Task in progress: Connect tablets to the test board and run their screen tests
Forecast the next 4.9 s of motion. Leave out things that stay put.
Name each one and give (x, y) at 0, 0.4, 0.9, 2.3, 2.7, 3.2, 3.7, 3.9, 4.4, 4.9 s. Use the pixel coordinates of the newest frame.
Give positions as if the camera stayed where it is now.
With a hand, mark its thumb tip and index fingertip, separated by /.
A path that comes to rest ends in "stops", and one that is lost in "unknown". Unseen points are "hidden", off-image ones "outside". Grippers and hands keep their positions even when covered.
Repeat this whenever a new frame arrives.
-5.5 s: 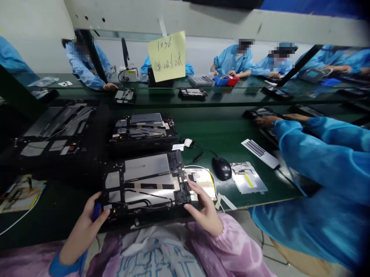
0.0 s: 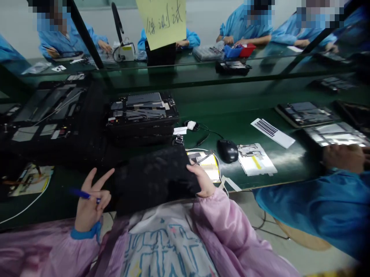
black tablet screen assembly with silver back: (154, 179) (149, 179) (151, 180) (179, 173) stops
blue pen: (83, 195) (108, 178) (110, 177) (193, 153) (194, 153) (193, 154) (198, 157) (198, 158) (204, 150) (199, 161)
left hand: (104, 182)/(104, 166) (120, 178)/(110, 169) (120, 177)/(114, 170) (188, 159)/(187, 161) (188, 160)/(187, 160) (188, 158)/(185, 162) (190, 160)/(187, 161) (190, 160)/(188, 161) (201, 156)/(197, 158) (199, 167)/(192, 169)
right hand: (182, 166)/(175, 165) (176, 166)/(174, 162) (179, 169)/(176, 163) (195, 169)/(192, 165) (196, 169)/(192, 165) (197, 169)/(193, 165) (196, 169)/(191, 165) (195, 169)/(190, 165) (207, 166)/(205, 168) (209, 166)/(206, 167)

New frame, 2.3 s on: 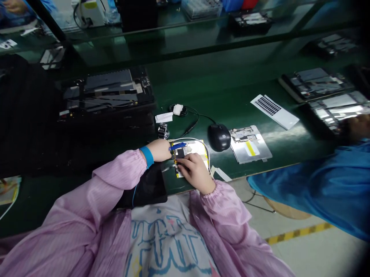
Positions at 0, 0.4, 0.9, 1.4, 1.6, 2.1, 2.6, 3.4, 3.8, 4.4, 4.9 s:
blue pen: (177, 146) (178, 146) (177, 148) (182, 149) (183, 150) (187, 144) (182, 157) stops
left hand: (171, 154)/(170, 156) (171, 154)/(171, 155) (171, 153)/(168, 157) (173, 154)/(172, 155) (174, 155)/(173, 154) (183, 151)/(180, 153) (181, 164)/(175, 166) (174, 159)/(172, 160) stops
right hand: (179, 165)/(175, 161) (180, 165)/(176, 161) (180, 164)/(176, 161) (179, 165)/(174, 160) (179, 165)/(174, 161) (190, 162)/(188, 164) (192, 162)/(189, 164) (185, 169)/(179, 162) stops

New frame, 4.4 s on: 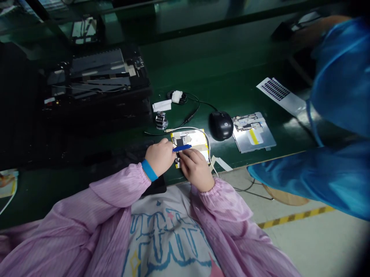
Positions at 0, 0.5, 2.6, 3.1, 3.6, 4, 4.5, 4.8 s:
black tablet screen assembly with silver back: (136, 175) (136, 175) (118, 177) (120, 178) (122, 179) (123, 180) (121, 182) (120, 182)
blue pen: (182, 148) (181, 147) (55, 170) (57, 172) (60, 174) (61, 175) (61, 177) (60, 178)
left hand: (171, 150)/(170, 152) (172, 151)/(170, 151) (75, 168)/(84, 163) unknown
right hand: (181, 161)/(176, 153) (181, 160)/(177, 153) (177, 149)/(178, 142) (175, 153)/(176, 144) (129, 187)/(129, 166) (118, 207)/(99, 196) (117, 208)/(105, 203) (100, 200)/(89, 181)

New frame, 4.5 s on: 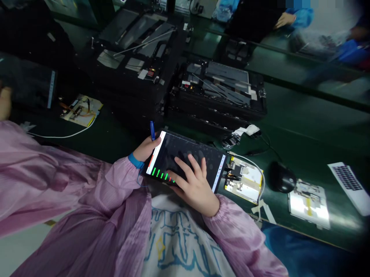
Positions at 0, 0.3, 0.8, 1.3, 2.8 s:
left hand: (163, 138)/(169, 141) (161, 138)/(169, 137) (152, 137)/(170, 135) (159, 136)/(168, 137) (165, 140)/(165, 135)
right hand: (172, 184)/(168, 174) (174, 169)/(176, 149) (166, 130)/(163, 132) (254, 151)/(256, 154) outside/(161, 241)

